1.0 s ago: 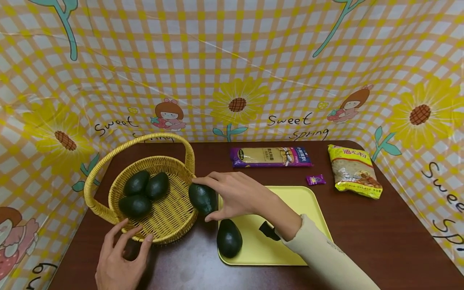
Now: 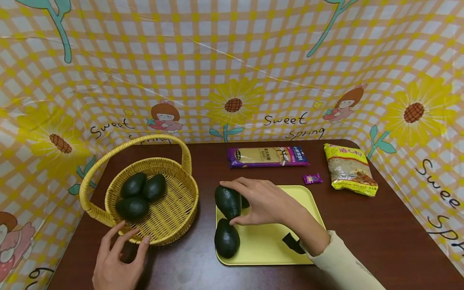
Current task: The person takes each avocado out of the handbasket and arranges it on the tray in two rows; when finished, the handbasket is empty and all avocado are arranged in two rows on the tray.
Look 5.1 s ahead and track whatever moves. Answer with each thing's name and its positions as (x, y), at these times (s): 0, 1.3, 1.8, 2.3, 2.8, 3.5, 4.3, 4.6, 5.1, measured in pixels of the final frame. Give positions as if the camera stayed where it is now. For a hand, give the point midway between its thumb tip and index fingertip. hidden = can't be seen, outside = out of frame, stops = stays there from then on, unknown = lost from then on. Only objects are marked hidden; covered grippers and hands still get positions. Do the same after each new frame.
dark green avocado: (228, 201) (264, 203) (274, 203) (283, 202) (291, 200) (301, 191) stops
right hand: (239, 202) (271, 203) (281, 202) (290, 203) (299, 200) (309, 192) (309, 192) (309, 192) (302, 191)

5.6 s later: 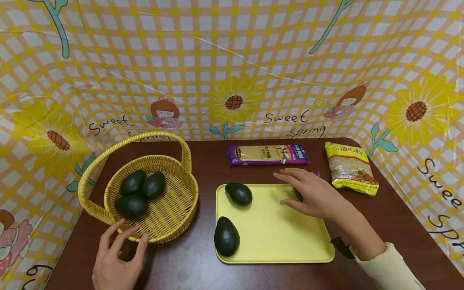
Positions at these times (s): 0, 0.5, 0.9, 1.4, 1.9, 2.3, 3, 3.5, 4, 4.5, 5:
right hand: (289, 188) (271, 189) (260, 190) (245, 192) (230, 196) (219, 198) (201, 205) (191, 205) (180, 199) (172, 194) (168, 189)

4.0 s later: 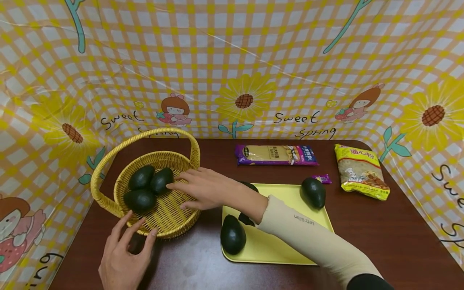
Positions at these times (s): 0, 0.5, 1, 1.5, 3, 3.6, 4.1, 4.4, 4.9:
dark green avocado: (162, 180) (162, 180) (161, 183) (161, 183) (164, 188) (170, 187) (177, 186) (181, 188) (188, 188)
right hand: (188, 196) (180, 191) (176, 185) (173, 182) (175, 189) (180, 189) (186, 186) (190, 188) (197, 190)

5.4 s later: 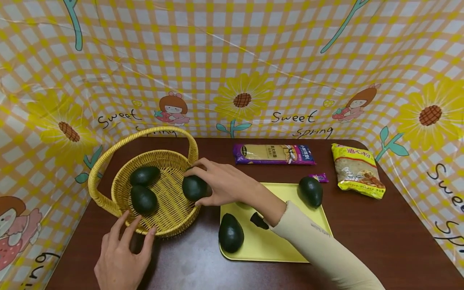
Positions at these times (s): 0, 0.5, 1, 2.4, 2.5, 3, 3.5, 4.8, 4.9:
dark green avocado: (194, 187) (204, 189) (218, 191) (252, 207) (254, 209) (266, 215) (278, 223) (308, 238) (310, 239)
right hand: (203, 189) (213, 192) (225, 195) (259, 209) (260, 209) (272, 217) (283, 224) (310, 238) (312, 239)

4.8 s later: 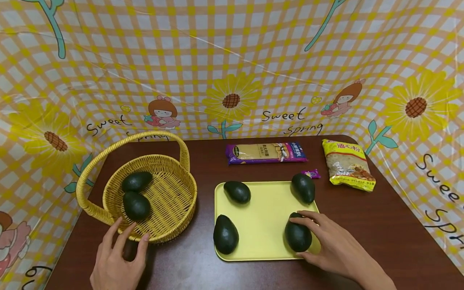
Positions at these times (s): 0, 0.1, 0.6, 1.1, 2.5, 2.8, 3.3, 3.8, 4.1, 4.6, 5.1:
dark green avocado: (298, 234) (300, 235) (312, 238) (321, 237) (316, 231) stops
right hand: (303, 234) (305, 235) (317, 239) (328, 239) (318, 233) (312, 229) (300, 226) (286, 222) (275, 222) (262, 219) (250, 214)

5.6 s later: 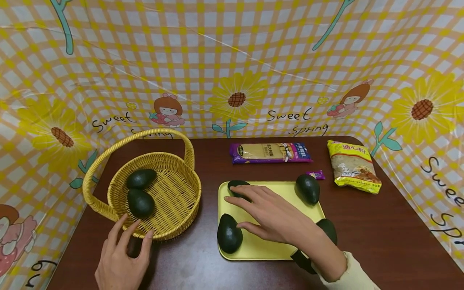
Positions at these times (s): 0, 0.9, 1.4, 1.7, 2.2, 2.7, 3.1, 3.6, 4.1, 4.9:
right hand: (244, 212) (213, 217) (201, 216) (194, 216) (184, 214) (173, 212) (165, 210) (160, 207) (155, 205) (152, 203)

